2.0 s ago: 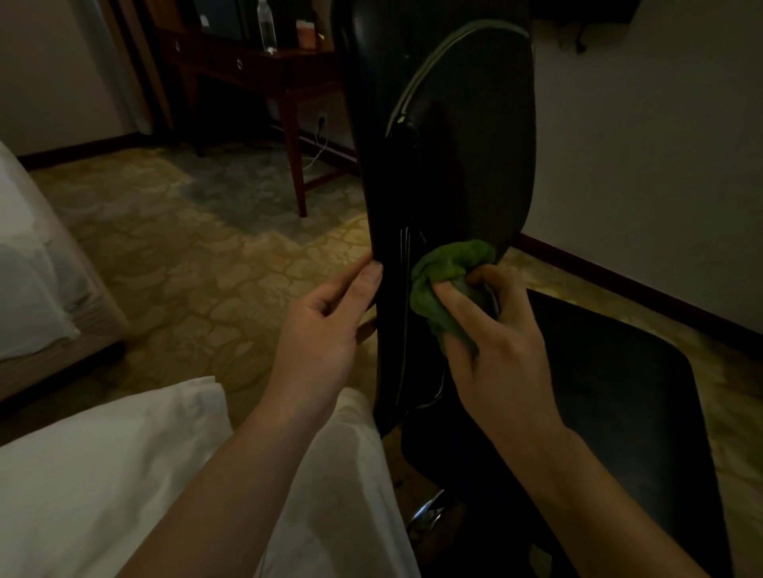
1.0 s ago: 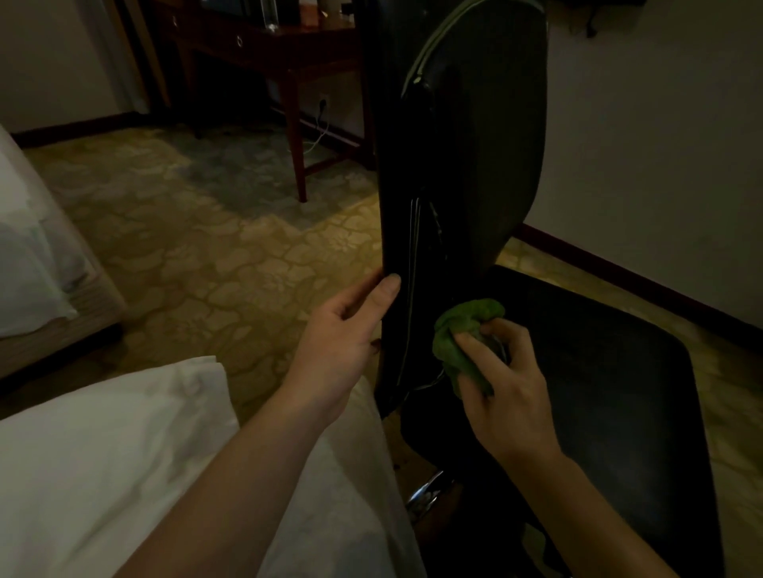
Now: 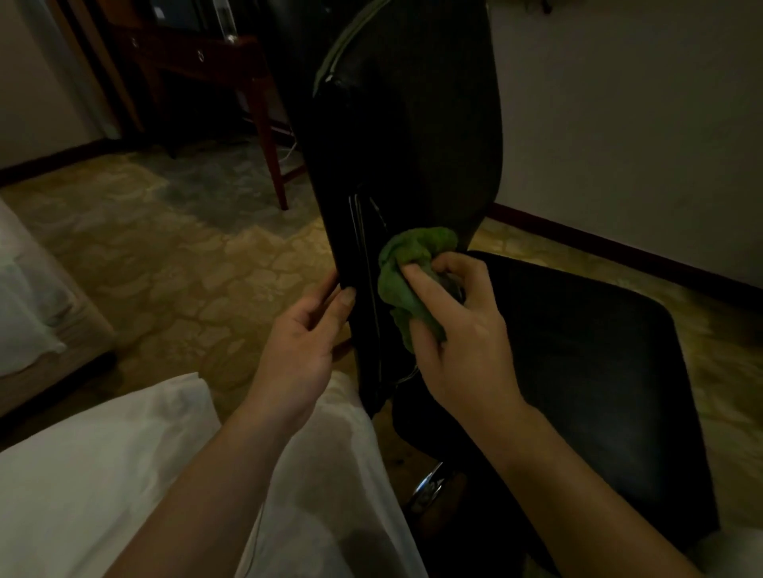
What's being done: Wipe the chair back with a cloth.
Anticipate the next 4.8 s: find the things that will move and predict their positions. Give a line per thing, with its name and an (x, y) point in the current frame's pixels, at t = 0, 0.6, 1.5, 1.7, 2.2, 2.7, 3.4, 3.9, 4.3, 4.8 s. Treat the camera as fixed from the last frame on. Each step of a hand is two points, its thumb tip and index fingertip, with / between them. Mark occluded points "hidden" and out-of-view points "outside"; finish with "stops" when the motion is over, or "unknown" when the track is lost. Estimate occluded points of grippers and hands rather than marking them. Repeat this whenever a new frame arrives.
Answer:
green cloth: (412, 273) (426, 306) (427, 287) (436, 322) (417, 278) (428, 344) (426, 323) (421, 297) (433, 333) (435, 338)
left hand: (348, 291)/(350, 261) (355, 310)/(353, 266) stops
right hand: (416, 305)/(410, 262) (433, 332)/(425, 292) (406, 310)/(422, 281) (420, 335)/(435, 317) (416, 305)/(421, 271) (418, 365)/(426, 353) (420, 323)/(436, 328) (411, 293)/(433, 293) (428, 339)/(440, 334) (426, 350)/(434, 336)

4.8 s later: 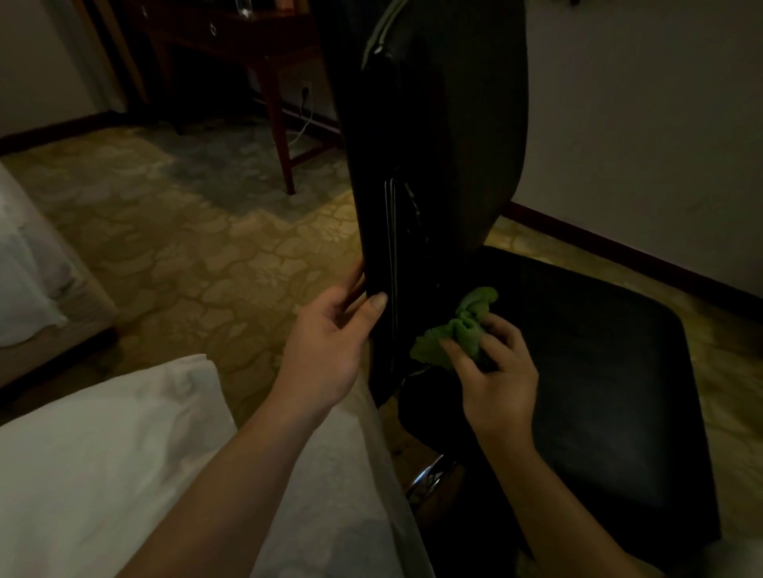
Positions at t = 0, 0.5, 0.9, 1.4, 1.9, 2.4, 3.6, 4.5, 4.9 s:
green cloth: (455, 333) (449, 283) (451, 351) (446, 358) (446, 358) (432, 376) (439, 255) (414, 217) (413, 257)
left hand: (380, 298)/(374, 252) (379, 295)/(376, 252) (379, 298)/(374, 254) (376, 291)/(378, 258) (378, 290)/(382, 264) (376, 293)/(378, 275) (347, 221)/(382, 221) (357, 167)/(375, 169) (358, 171)/(373, 167)
right hand: (445, 343)/(454, 330) (444, 292)/(452, 278) (447, 358)/(455, 350) (441, 364)/(449, 361) (443, 361)/(453, 355) (422, 388)/(430, 379) (442, 266)/(444, 234) (423, 255)/(405, 214) (431, 302)/(408, 255)

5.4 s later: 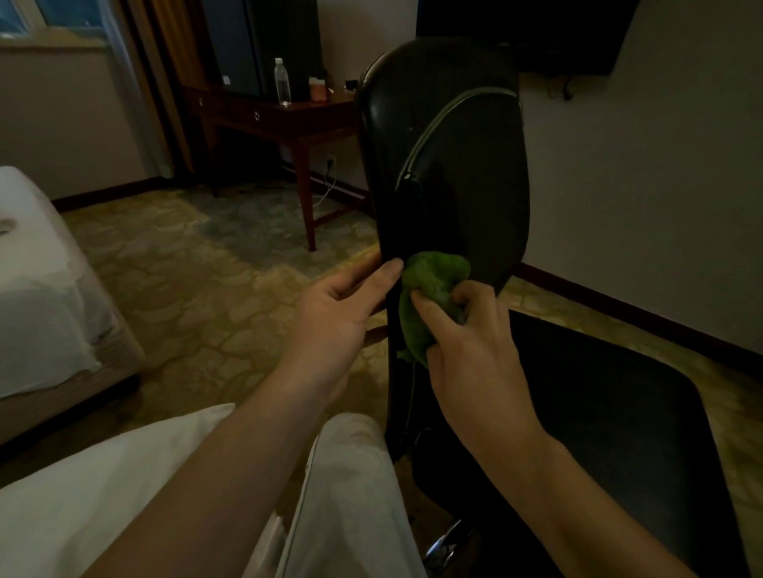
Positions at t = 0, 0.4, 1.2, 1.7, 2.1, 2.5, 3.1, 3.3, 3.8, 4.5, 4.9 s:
green cloth: (429, 296) (431, 317) (431, 294) (431, 341) (440, 340) (442, 275) (442, 290) (442, 317) (441, 300) (448, 317) (448, 347)
left hand: (397, 268)/(401, 253) (392, 264)/(403, 255) (392, 260)/(404, 258) (395, 267)/(402, 256) (396, 266)/(404, 256) (376, 250)/(404, 260) (383, 254)/(403, 263) (386, 261)/(403, 264) (389, 267)/(405, 269) (394, 274)/(400, 268) (393, 283)/(399, 271)
right hand: (442, 346)/(420, 296) (436, 351)/(426, 302) (443, 320)/(424, 278) (435, 361)/(424, 324) (433, 350)/(441, 312) (427, 272)/(463, 205) (423, 282)/(462, 222) (422, 318)/(451, 266) (421, 296)/(453, 245) (420, 324)/(460, 277) (420, 355)/(465, 314)

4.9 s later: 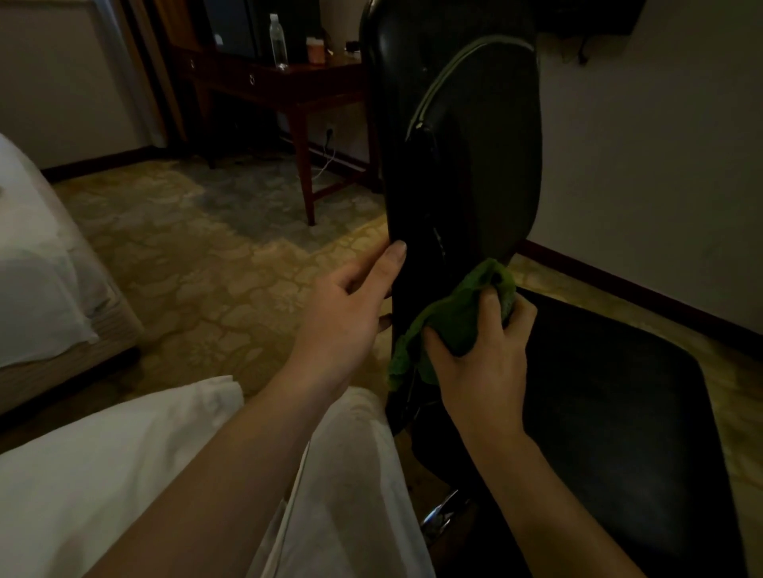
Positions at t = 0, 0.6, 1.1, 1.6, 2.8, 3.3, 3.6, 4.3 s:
green cloth: (454, 319) (452, 337) (452, 309) (462, 334) (450, 344) (451, 335) (448, 356) (449, 351)
left hand: (398, 248)/(404, 237) (397, 263)/(408, 264) (401, 270)/(405, 274) (403, 271)/(406, 274) (403, 280)/(410, 272) (407, 286)/(404, 289) (402, 299)/(411, 306) (397, 305)/(406, 303)
right hand: (425, 327)/(473, 285) (422, 350)/(470, 306) (423, 325)/(470, 277) (434, 348)/(483, 302) (420, 356)/(473, 317) (417, 344)/(479, 307) (419, 362)/(473, 330) (417, 354)/(476, 324)

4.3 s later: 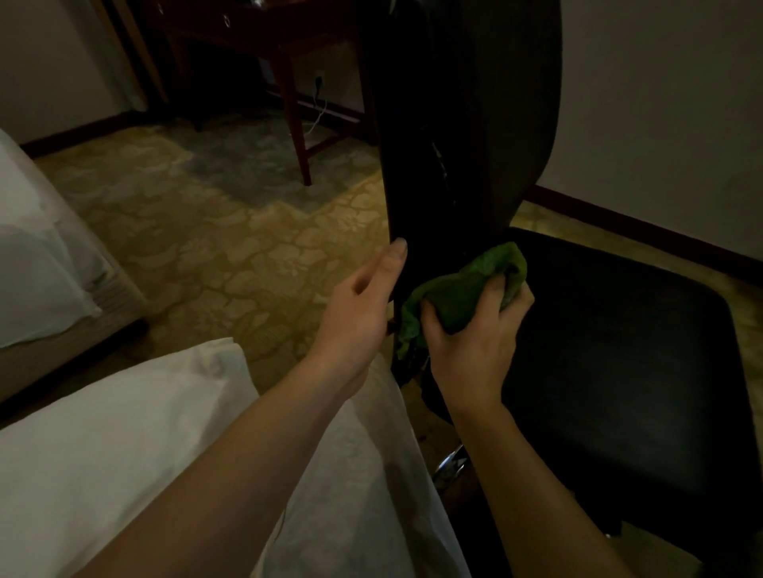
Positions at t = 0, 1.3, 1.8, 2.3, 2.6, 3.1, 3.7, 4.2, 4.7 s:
green cloth: (458, 297) (463, 350) (454, 343) (463, 340) (455, 345) (533, 297) (499, 2) (454, 19) outside
black leather swivel chair: (535, 250) (529, 254) (530, 254) (534, 259) (536, 258) (534, 250) (536, 188) (519, 147) (509, 132)
left hand: (397, 247)/(408, 247) (391, 296)/(405, 276) (396, 285)/(403, 277) (389, 283)/(418, 282) (393, 277)/(416, 277) (389, 268)/(416, 273) outside outside (371, 56)/outside
right hand: (423, 302)/(488, 265) (434, 352)/(485, 329) (422, 339)/(470, 329) (435, 337)/(479, 318) (428, 350)/(466, 329) (510, 285)/(527, 272) outside outside outside

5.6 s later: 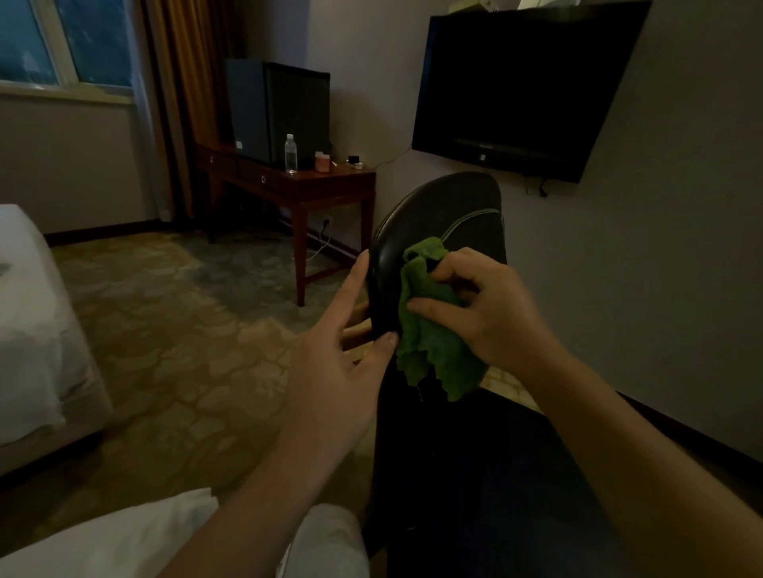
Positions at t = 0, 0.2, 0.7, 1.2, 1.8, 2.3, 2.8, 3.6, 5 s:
green cloth: (435, 322) (446, 296) (430, 313) (439, 289) (448, 277) (438, 292) (452, 271) (452, 268) (441, 252)
black leather swivel chair: (470, 415) (472, 404) (470, 393) (461, 387) (466, 383) (476, 377) (476, 373) (479, 365) (491, 362)
left hand: (388, 339)/(367, 258) (384, 331)/(366, 255) (387, 325)/(370, 242) (381, 327)/(363, 247) (390, 311)/(362, 235) (395, 300)/(399, 270) (408, 307)/(403, 277) (425, 307)/(420, 290) (418, 283)/(414, 274)
right hand: (408, 305)/(426, 292) (418, 276)/(438, 266) (404, 297)/(421, 285) (416, 268)/(432, 261) (428, 253)/(444, 249) (412, 270)/(425, 265) (431, 247)/(440, 244) (431, 248)/(440, 245) (438, 245)/(431, 229)

